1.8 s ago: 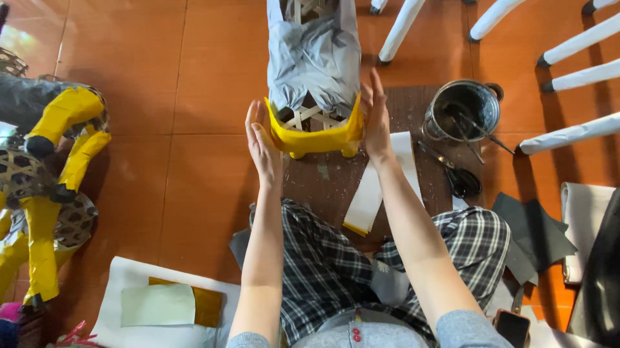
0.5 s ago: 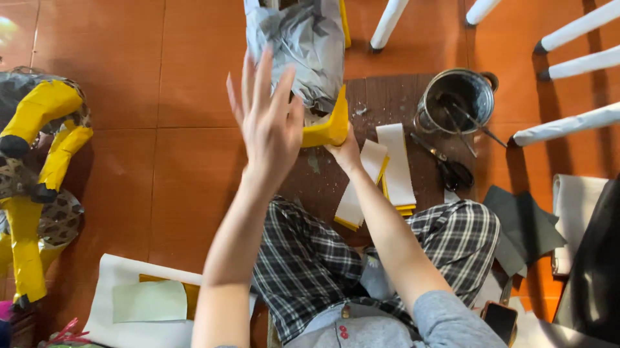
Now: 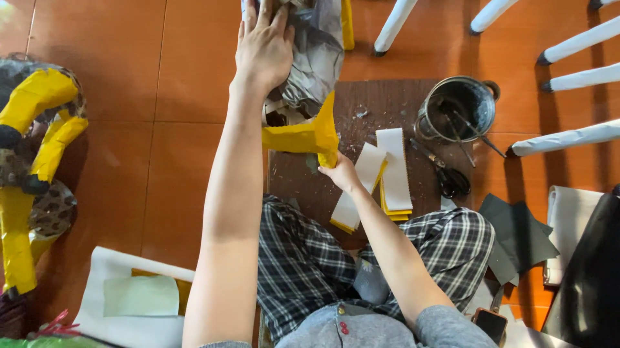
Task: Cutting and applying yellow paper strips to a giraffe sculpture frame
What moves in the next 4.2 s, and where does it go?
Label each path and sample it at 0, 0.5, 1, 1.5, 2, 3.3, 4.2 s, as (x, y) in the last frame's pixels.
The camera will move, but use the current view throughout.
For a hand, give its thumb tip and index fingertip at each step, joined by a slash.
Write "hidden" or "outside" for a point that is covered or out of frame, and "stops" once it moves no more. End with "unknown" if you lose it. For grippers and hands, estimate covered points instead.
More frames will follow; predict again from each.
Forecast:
giraffe sculpture frame with grey and yellow paper: (304, 63) (300, 71) (299, 59) (296, 57) (294, 50) (273, 105) (273, 105)
right hand: (318, 168)/(323, 156) (324, 149)/(326, 140) (325, 149)/(334, 134) (328, 149)/(338, 129) (334, 150)/(345, 128) (471, 150)/(466, 131) (414, 191)/(414, 182)

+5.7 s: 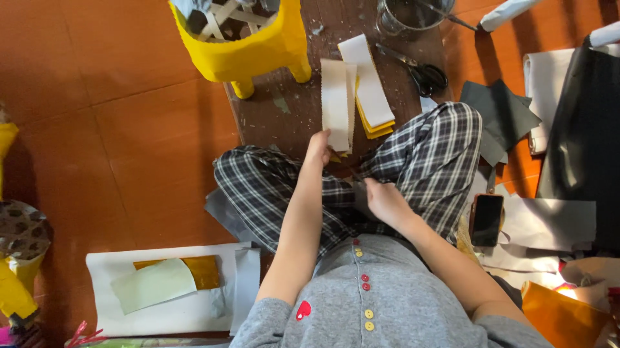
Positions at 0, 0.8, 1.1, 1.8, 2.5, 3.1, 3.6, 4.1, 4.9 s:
thin glue stick applicator: (356, 174) (355, 86) (373, 73) (421, 40) stops
yellow paper strip with white back: (334, 103) (334, 111) (335, 114) (344, 105) (237, 31) (244, 32) (239, 34) (234, 36) (236, 28)
yellow paper strip with white back: hidden hidden hidden (331, 132) (331, 132) (331, 132) (331, 132) (331, 132) (336, 108)
left hand: (328, 128)/(322, 133) (329, 147)/(330, 145) (329, 151)/(336, 142) (337, 120)/(335, 117) (161, 54)/(168, 52) (166, 40)/(181, 49) (158, 52)/(142, 31) (168, 49)/(160, 14) (317, 132)/(310, 129)
right hand: (369, 189)/(365, 184) (369, 122)/(362, 102) (374, 79)/(370, 81) (336, 118)/(330, 103) (301, 5)/(298, 20) (290, 4)/outside (303, 5)/outside (272, 30)/outside (326, 131)/(329, 133)

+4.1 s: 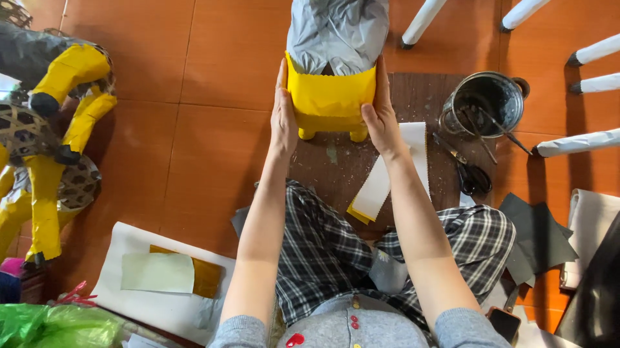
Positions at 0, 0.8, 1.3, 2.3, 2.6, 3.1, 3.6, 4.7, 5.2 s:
thin glue stick applicator: (482, 140) (482, 140) (489, 120) (398, 151) (398, 153) (394, 229) (402, 193) (423, 162) (495, 138)
yellow paper strip with white back: (374, 189) (386, 172) (387, 175) (384, 161) (383, 160) (383, 161) (384, 171) (386, 174) (406, 167)
left hand: (280, 90)/(282, 62) (360, 186)/(355, 180) (369, 192)/(362, 187) (369, 185)/(366, 181) (376, 182)/(370, 181) (373, 183)/(367, 184) (375, 191)/(366, 192) (369, 217)/(375, 209) (388, 186)/(387, 184)
right hand: (367, 103)/(381, 58) (369, 188)/(371, 191) (483, 149)/(484, 136) (409, 180)/(404, 166) (404, 192)/(402, 174) (402, 250)/(398, 239) (411, 229)/(409, 212) (422, 200)/(425, 179) (413, 193)/(416, 174)

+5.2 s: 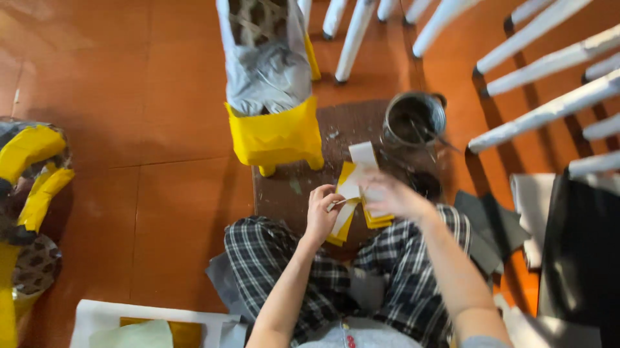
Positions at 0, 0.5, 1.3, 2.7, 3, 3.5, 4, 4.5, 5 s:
yellow paper strip with white back: (353, 184) (279, 134) (274, 110) (274, 115) (273, 116) stops
left hand: (344, 205)/(342, 203) (212, 157)/(219, 159) (204, 106)/(215, 119) (219, 116)/(228, 130) (219, 121)/(218, 115) (232, 130)/(220, 107) (226, 128)/(220, 107) (220, 129)/(222, 106) (222, 130)/(226, 113)
right hand: (363, 205)/(363, 188) (341, 118)/(340, 128) (325, 101)/(320, 124) (316, 104)/(312, 116) (316, 109)/(317, 97) (301, 118)/(300, 91) (313, 117)/(306, 95) (310, 114)/(308, 87) (308, 117)/(306, 98)

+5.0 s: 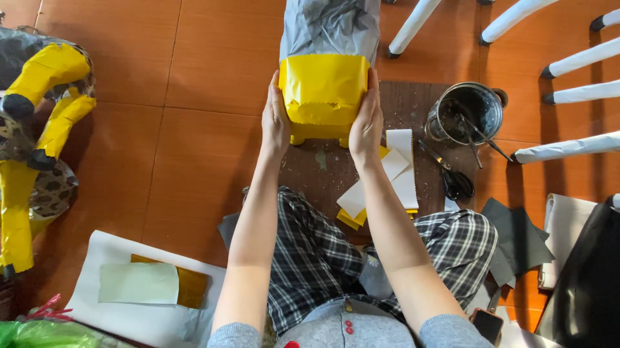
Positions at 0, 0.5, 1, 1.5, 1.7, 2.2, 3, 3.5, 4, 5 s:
thin glue stick applicator: (472, 145) (472, 145) (483, 123) (459, 133) (454, 131) (384, 155) (379, 227) (385, 156) (395, 159) (480, 160)
yellow paper strip with white back: (372, 184) (372, 184) (383, 178) (378, 169) (379, 169) (370, 166) (368, 168) (370, 177) (372, 179) (385, 173)
left hand: (272, 87)/(277, 68) (300, 146)/(289, 140) (355, 204)/(347, 191) (356, 197)/(347, 186) (366, 198)/(359, 187) (361, 195)/(358, 186) (357, 194)/(352, 193) (361, 199)/(351, 200) (362, 201)/(350, 199) (374, 191)/(373, 190)
right hand: (374, 91)/(374, 68) (372, 168)/(369, 166) (468, 150)/(475, 128) (441, 165)/(448, 154) (441, 165)/(439, 157) (396, 184)/(391, 174) (387, 258)/(382, 247) (388, 194)/(384, 178) (393, 195)/(389, 178) (387, 199)/(383, 182)

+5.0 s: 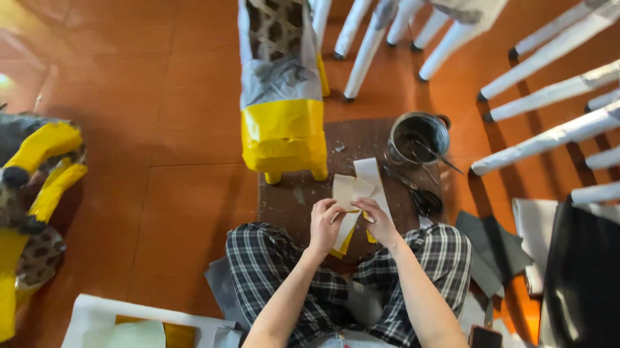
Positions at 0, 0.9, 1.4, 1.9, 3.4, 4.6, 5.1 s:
giraffe sculpture frame with grey and yellow paper: (281, 92) (281, 92) (281, 92) (281, 92) (281, 92) (271, 90) (268, 90)
yellow paper strip with white back: (349, 193) (283, 104) stops
left hand: (345, 213)/(343, 212) (225, 119)/(228, 93) (232, 122)/(232, 98) (240, 120)/(243, 103) (226, 125)/(225, 105) (240, 149)/(244, 141) (245, 164)/(240, 154)
right hand: (360, 220)/(354, 204) (328, 101)/(324, 114) (333, 106)/(334, 115) (316, 112)/(311, 98) (326, 121)/(329, 96) (303, 177)/(303, 160) (295, 178)/(298, 161)

